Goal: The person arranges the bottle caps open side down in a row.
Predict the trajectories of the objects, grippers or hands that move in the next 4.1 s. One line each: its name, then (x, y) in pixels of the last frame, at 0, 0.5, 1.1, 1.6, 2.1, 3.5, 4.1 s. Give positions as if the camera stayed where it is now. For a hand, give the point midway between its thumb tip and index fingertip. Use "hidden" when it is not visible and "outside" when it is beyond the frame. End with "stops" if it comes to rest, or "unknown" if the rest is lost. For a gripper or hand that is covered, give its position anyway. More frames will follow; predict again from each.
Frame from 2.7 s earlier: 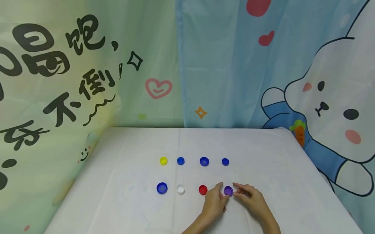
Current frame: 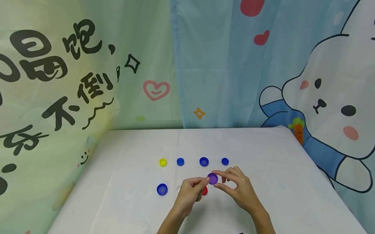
purple bottle cap: (213, 179) (212, 180) (209, 181) (210, 181) (213, 178) (230, 187) (229, 185)
left hand: (214, 178) (214, 177) (211, 180) (212, 179) (214, 178) (232, 185) (214, 175)
right hand: (218, 177) (217, 178) (216, 178) (216, 179) (218, 177) (235, 186) (219, 180)

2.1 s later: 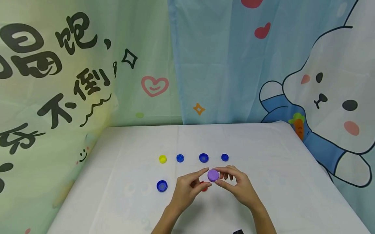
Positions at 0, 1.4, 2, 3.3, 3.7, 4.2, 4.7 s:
purple bottle cap: (213, 175) (230, 184) stops
red bottle cap: (204, 188) (204, 188) (204, 188) (207, 171) stops
left hand: (213, 175) (232, 181) (214, 172) (209, 170) stops
right hand: (218, 174) (235, 182) (219, 177) (212, 171) stops

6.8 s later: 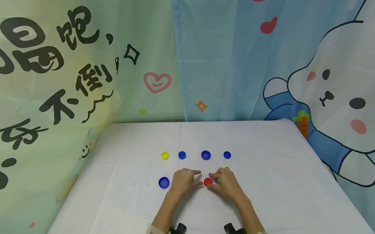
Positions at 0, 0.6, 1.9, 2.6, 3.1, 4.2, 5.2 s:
white bottle cap: hidden (183, 184) (193, 172) (195, 170) (196, 170) (197, 169) (186, 177)
left hand: (205, 175) (188, 176) (198, 170) (197, 168) (198, 168) (198, 167) (190, 176)
right hand: (212, 178) (193, 178) (200, 171) (202, 169) (202, 170) (203, 168) (193, 176)

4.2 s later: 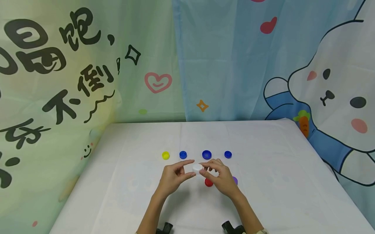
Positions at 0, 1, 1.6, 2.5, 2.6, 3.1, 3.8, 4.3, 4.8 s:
white bottle cap: (197, 168) (187, 176) (187, 180) stops
large blue bottle cap: hidden hidden hidden (164, 182) (164, 182) (172, 172) (192, 167) stops
left hand: (199, 167) (191, 176) (188, 176) (169, 179) (169, 180) (177, 171) (192, 164) (195, 168) (195, 166)
right hand: (203, 168) (194, 176) (193, 175) (173, 179) (172, 180) (179, 171) (198, 167) (200, 168) (203, 168)

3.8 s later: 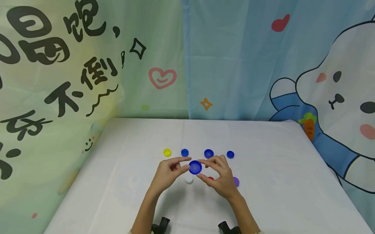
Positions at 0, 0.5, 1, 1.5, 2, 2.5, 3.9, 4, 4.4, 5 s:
large blue bottle cap: (195, 167) (196, 167) (196, 165) (200, 171) (200, 171) (191, 167) (167, 177) stops
left hand: (196, 163) (198, 167) (198, 165) (201, 171) (201, 170) (192, 167) (170, 175) (169, 171) (171, 149) (172, 151)
right hand: (202, 167) (203, 168) (206, 168) (206, 169) (206, 169) (197, 166) (174, 173) (175, 168) (176, 144) (175, 151)

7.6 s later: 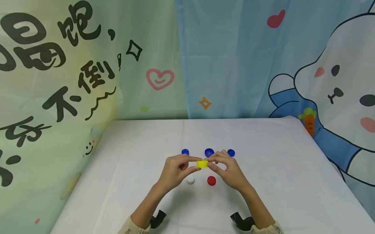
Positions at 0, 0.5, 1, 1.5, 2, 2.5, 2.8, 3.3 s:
yellow bottle cap: (202, 164) (203, 163) (198, 157) (176, 142) (170, 151) (172, 155) (172, 155) hidden
left hand: (204, 163) (206, 162) (199, 157) (179, 143) (174, 152) (175, 152) (184, 148) (189, 151)
right hand: (210, 161) (210, 161) (204, 156) (183, 142) (178, 151) (180, 149) (188, 144) (191, 151)

